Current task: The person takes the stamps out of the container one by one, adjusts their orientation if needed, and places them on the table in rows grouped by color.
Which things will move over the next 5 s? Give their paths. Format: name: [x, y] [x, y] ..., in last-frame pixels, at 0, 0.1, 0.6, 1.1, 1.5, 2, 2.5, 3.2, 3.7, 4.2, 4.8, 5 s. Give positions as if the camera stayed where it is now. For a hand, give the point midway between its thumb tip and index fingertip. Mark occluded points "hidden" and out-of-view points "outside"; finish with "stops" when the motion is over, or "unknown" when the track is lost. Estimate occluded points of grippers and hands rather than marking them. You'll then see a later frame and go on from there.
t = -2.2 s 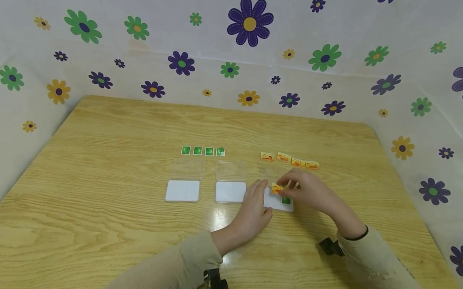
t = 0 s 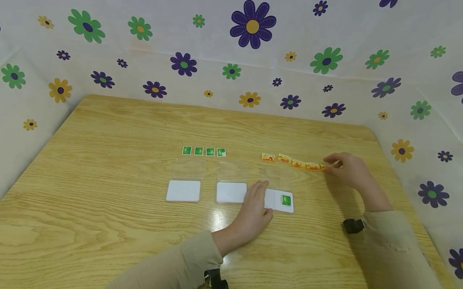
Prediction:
green stamp: [287, 200] [287, 200] [287, 200] [288, 198] [287, 199] [286, 198] [278, 183] [254, 155] [239, 149] [231, 151] stops
right hand: [322, 165] [318, 164] [290, 190] [286, 198] [285, 198] [284, 197] [278, 183] [255, 157] [239, 150] [232, 152] [232, 153] [236, 151]

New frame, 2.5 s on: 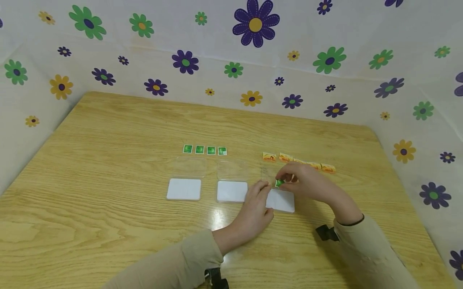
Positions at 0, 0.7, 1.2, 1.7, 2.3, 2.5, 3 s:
green stamp: [279, 183] [255, 155] [240, 148] [232, 150] stops
right hand: [279, 183] [256, 156] [240, 149] [233, 151] [233, 152] [237, 150] [258, 155]

